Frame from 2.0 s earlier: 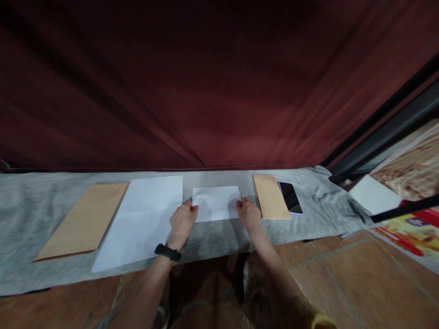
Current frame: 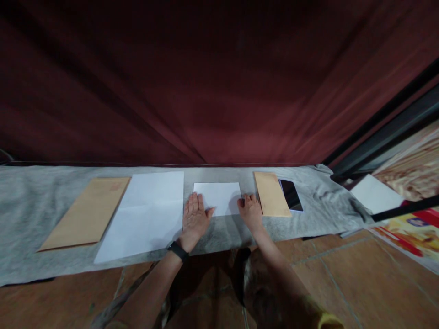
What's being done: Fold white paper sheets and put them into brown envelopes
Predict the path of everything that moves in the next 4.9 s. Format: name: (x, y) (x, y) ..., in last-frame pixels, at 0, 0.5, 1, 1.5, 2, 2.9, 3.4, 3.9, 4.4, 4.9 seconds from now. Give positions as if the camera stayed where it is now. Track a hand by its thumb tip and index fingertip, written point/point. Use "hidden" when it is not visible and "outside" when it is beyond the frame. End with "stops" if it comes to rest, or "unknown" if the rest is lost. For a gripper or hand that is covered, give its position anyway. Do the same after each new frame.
small folded white paper sheet: (217, 199) (217, 198) (223, 187) (214, 213) (213, 213) (213, 213) (215, 210) stops
left hand: (212, 208)/(199, 196) (212, 207)/(200, 196) (186, 188)/(183, 180) (214, 208)/(214, 198) (228, 234)/(229, 220) (224, 234)/(230, 223) (228, 230)/(231, 217) (216, 205)/(215, 192) (214, 199)/(210, 188) (218, 218)/(213, 203)
right hand: (241, 201)/(243, 197) (237, 199)/(239, 203) (239, 202)/(232, 200) (217, 240)/(213, 234) (218, 209)/(212, 202) (234, 197)/(234, 187) (237, 201)/(233, 194) (234, 202)/(227, 194) (221, 202)/(221, 192) (226, 201)/(227, 190)

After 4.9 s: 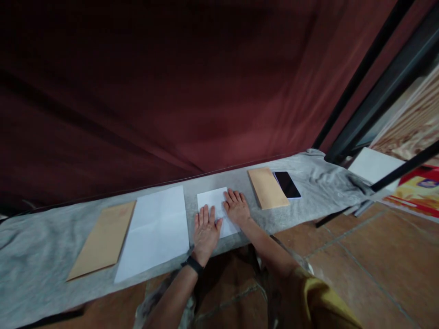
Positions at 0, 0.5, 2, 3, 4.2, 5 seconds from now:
left hand: (220, 221)/(214, 208) (233, 243)/(233, 229) (222, 238)/(223, 221) (224, 215)/(216, 204) (244, 246)/(242, 227) (244, 247)/(244, 227)
right hand: (225, 203)/(225, 193) (214, 211)/(211, 202) (222, 205)/(223, 193) (223, 218)/(220, 206) (222, 210)/(217, 204) (230, 196)/(231, 188)

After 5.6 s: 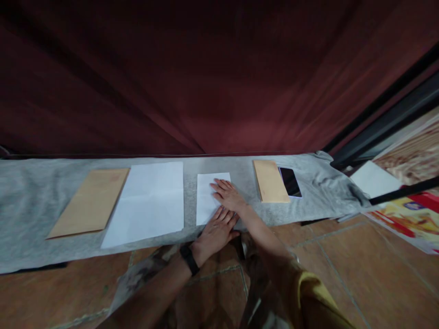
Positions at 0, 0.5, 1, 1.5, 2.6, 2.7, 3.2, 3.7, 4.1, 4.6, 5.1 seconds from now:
left hand: (239, 234)/(239, 216) (234, 229)/(238, 214) (216, 226)/(227, 212) (217, 220)/(224, 210) (205, 211)/(203, 215) (206, 210)/(201, 217) (203, 203)/(199, 211) (203, 198)/(198, 209) (202, 200)/(199, 209) (202, 197)/(200, 207) (203, 198)/(201, 206)
right hand: (214, 195)/(211, 186) (224, 188)/(224, 179) (233, 191)/(232, 181) (235, 198)/(230, 188) (236, 209)/(239, 214) (236, 209)/(239, 214) (235, 199)/(238, 207) (233, 197)/(236, 202) (234, 195)/(236, 200) (234, 193)/(237, 197) (234, 191)/(236, 197)

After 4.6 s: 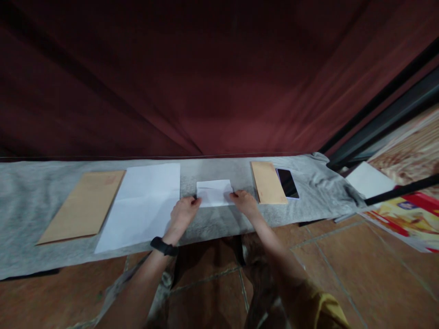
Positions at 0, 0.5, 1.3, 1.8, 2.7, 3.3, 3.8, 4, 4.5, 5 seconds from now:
left hand: (200, 200)/(197, 210) (200, 200)/(198, 209) (202, 198)/(198, 208) (201, 201)/(199, 209) (202, 200)/(198, 208) (206, 198)/(203, 200) (229, 214)/(226, 198) (224, 215)/(225, 202) (215, 206)/(211, 192) (213, 199)/(207, 187)
right hand: (232, 195)/(234, 199) (231, 193)/(234, 199) (231, 194)/(234, 198) (232, 194)/(233, 202) (232, 195)/(237, 197) (232, 195)/(237, 195) (233, 192)/(236, 192) (214, 197)/(213, 190) (216, 195)/(217, 185) (218, 194)/(223, 183)

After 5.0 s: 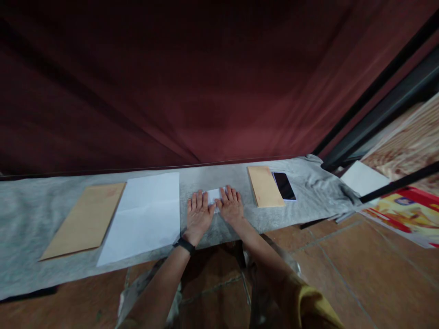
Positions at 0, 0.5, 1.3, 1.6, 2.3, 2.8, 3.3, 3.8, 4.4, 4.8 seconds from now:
right hand: (217, 201)/(222, 190) (217, 201)/(222, 190) (218, 201)/(221, 190) (218, 201)/(221, 190) (218, 202)/(221, 191) (218, 202)/(221, 191) (219, 203)/(221, 192) (223, 202)/(225, 191) (211, 203)/(213, 193) (223, 204)/(226, 192)

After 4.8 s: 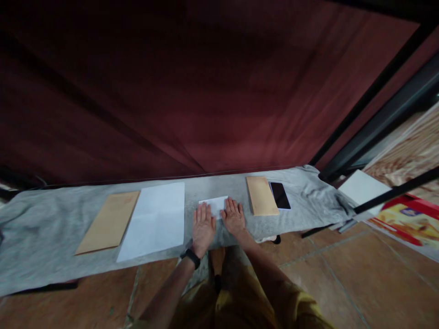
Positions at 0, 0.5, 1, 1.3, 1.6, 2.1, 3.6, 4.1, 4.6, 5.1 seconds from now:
left hand: (212, 217)/(207, 206) (216, 231)/(208, 216) (215, 231)/(209, 216) (214, 231)/(204, 217) (219, 231)/(216, 218) (217, 236)/(210, 220) (207, 217)/(207, 216) (206, 215)/(207, 214) (203, 220)/(201, 212) (218, 234)/(210, 220)
right hand: (222, 211)/(226, 201) (223, 212)/(226, 201) (225, 212)/(229, 201) (231, 213)/(233, 203) (219, 214)/(217, 205) (230, 212)/(230, 205) (219, 221)/(215, 213) (217, 220)/(216, 211) (216, 223)/(214, 212) (218, 223)/(218, 211)

